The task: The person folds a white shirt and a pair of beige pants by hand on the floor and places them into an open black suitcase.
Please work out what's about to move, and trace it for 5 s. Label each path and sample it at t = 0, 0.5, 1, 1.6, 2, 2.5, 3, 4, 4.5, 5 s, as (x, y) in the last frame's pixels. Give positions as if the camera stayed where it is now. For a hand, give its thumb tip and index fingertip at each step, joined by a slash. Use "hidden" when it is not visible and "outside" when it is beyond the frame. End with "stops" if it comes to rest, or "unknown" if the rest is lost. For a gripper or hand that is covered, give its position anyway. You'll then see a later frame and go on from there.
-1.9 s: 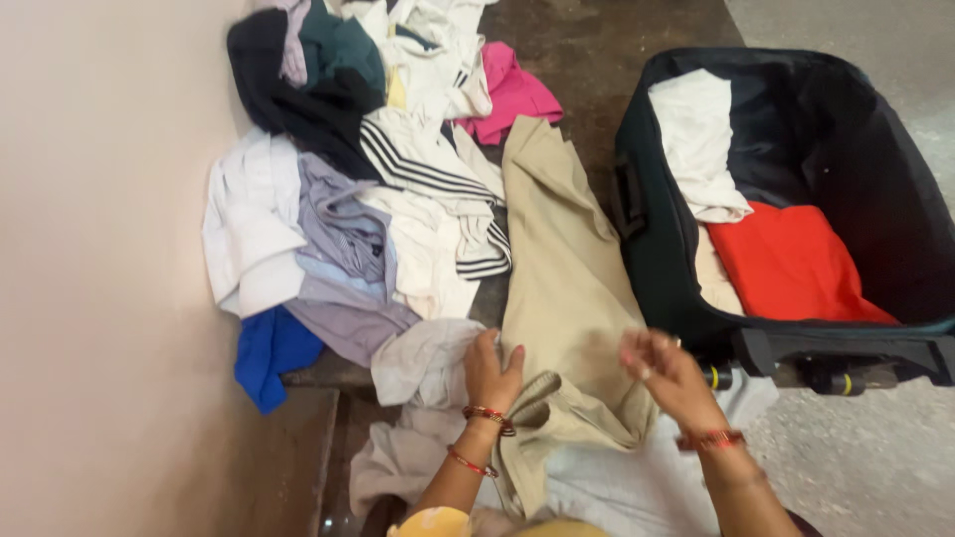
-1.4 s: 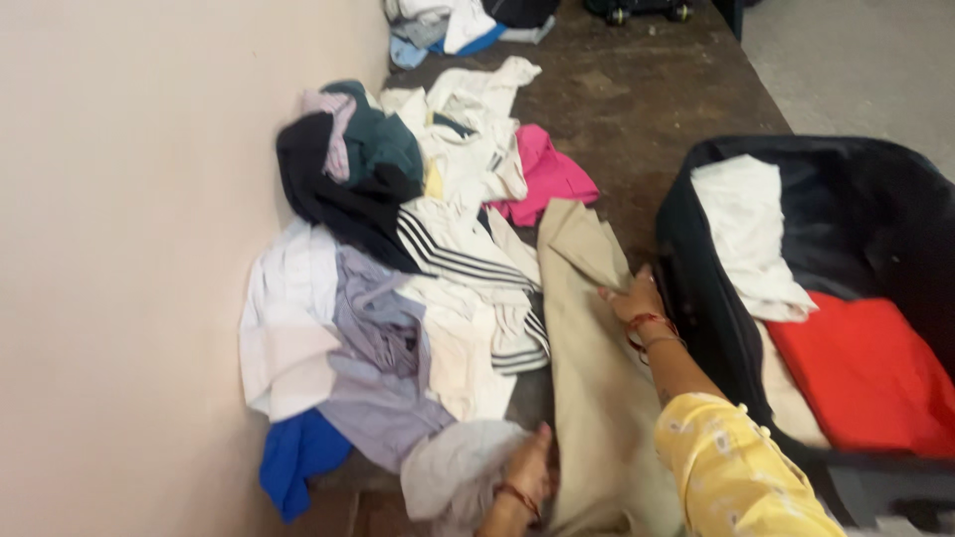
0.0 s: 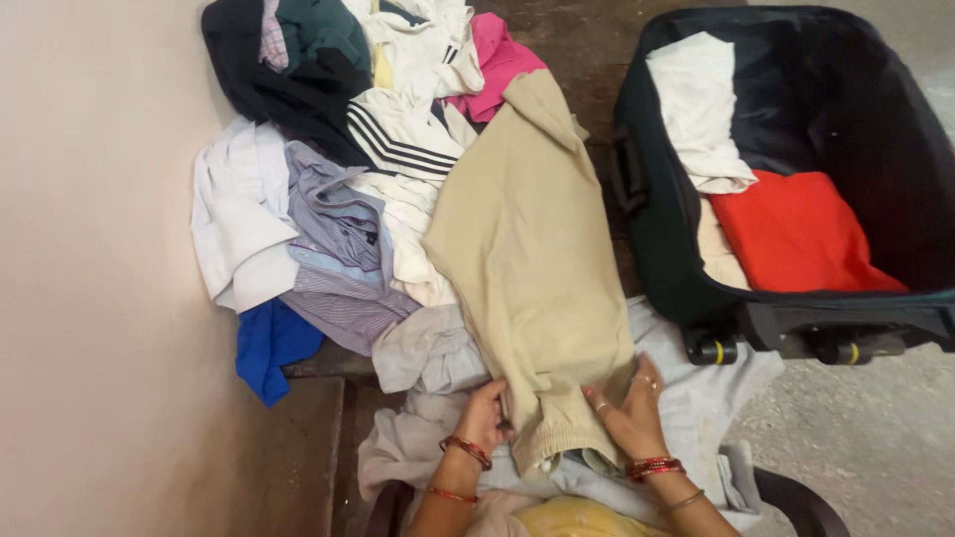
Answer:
beige pants: (537, 272) (547, 297) (543, 293) (521, 279) (518, 251) (537, 266) (533, 252) (535, 252) (545, 259) (554, 291)
left hand: (504, 377)/(521, 382) (501, 401)/(484, 361) (527, 297)/(499, 248) (513, 303)/(482, 255) (517, 302)/(482, 251) (521, 305)/(483, 250) (527, 300)/(484, 246) (528, 302)/(483, 247) (514, 284)/(487, 239) (528, 347)/(486, 309)
right hand: (588, 392)/(640, 355) (650, 381)/(643, 358) (585, 305)/(620, 247) (528, 174)/(539, 166) (530, 125)/(519, 114) (593, 136)/(587, 138) (575, 128)/(590, 91) (503, 170)/(525, 149) (542, 338)/(557, 291) (583, 401)/(598, 322)

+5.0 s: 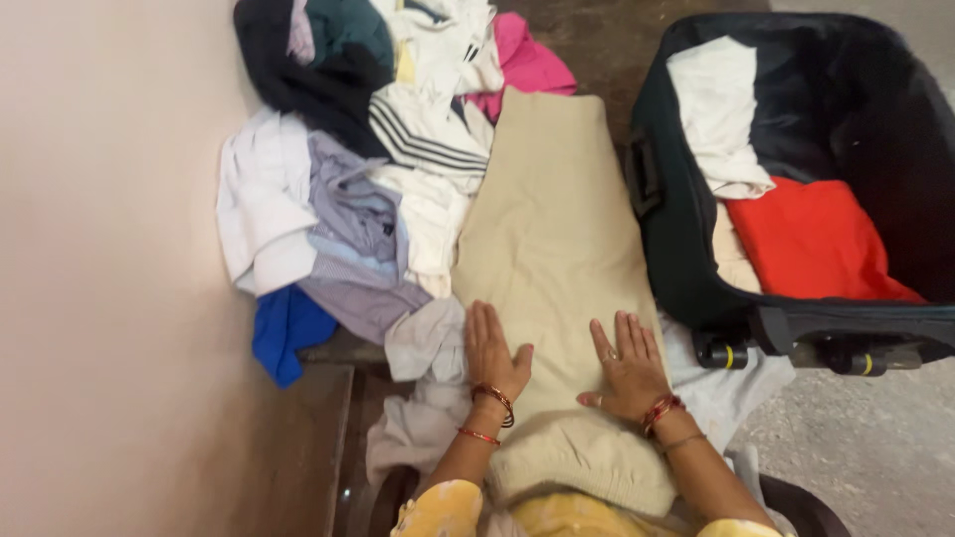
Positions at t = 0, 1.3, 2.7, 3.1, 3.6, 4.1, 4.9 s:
beige pants: (555, 291) (596, 310) (590, 271) (594, 274) (589, 289) (585, 296) (583, 286)
left hand: (527, 346)/(487, 306) (565, 283)/(561, 246) (510, 457)/(504, 430) (497, 481)/(494, 463) (567, 460)/(591, 421) (558, 449)/(551, 442) (546, 365)/(542, 358)
right hand: (580, 401)/(599, 323) (571, 493)/(540, 472) (599, 509)/(595, 409) (619, 482)/(585, 446) (621, 485)/(603, 439) (675, 469)/(641, 436) (651, 392)/(644, 347)

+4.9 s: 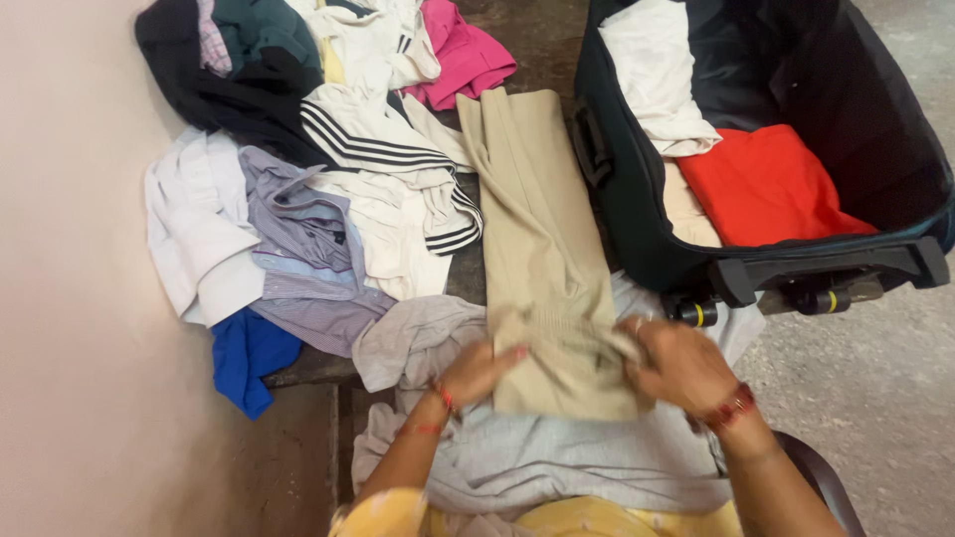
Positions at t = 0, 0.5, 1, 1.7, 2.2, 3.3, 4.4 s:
beige pants: (549, 268) (534, 251) (538, 253) (538, 254) (549, 268) (531, 240) (539, 274)
left hand: (523, 353)/(520, 347) (516, 298)/(471, 275) (543, 311)/(534, 268) (497, 392)/(504, 330) (518, 322)/(507, 293) (513, 326)/(475, 312) (499, 299)/(503, 288)
right hand: (627, 365)/(616, 322) (547, 317)/(549, 276) (552, 322)/(556, 277) (575, 372)/(550, 345) (587, 276)/(598, 255) (537, 331)/(529, 261) (535, 296)/(538, 281)

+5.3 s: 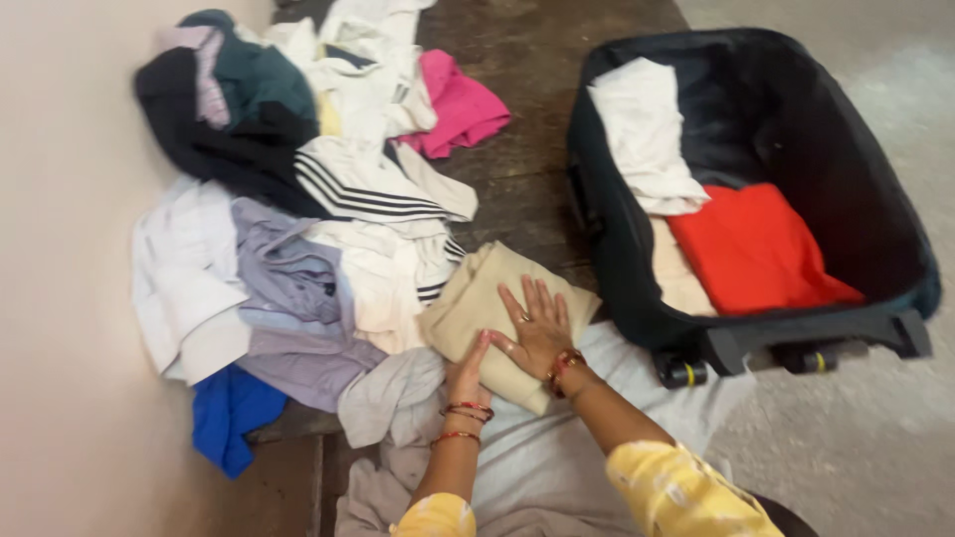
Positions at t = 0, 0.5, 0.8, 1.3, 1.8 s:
beige pants: (504, 316) (525, 293) (595, 242) (720, 178) (740, 63)
left hand: (486, 333)/(480, 323) (494, 305)/(504, 288) (557, 257)/(583, 242) (712, 180)/(683, 171) (678, 89)/(673, 75)
right hand: (491, 338)/(503, 287) (545, 306)/(594, 289) (633, 271)/(668, 233) (751, 185)/(800, 190) (730, 98)/(819, 81)

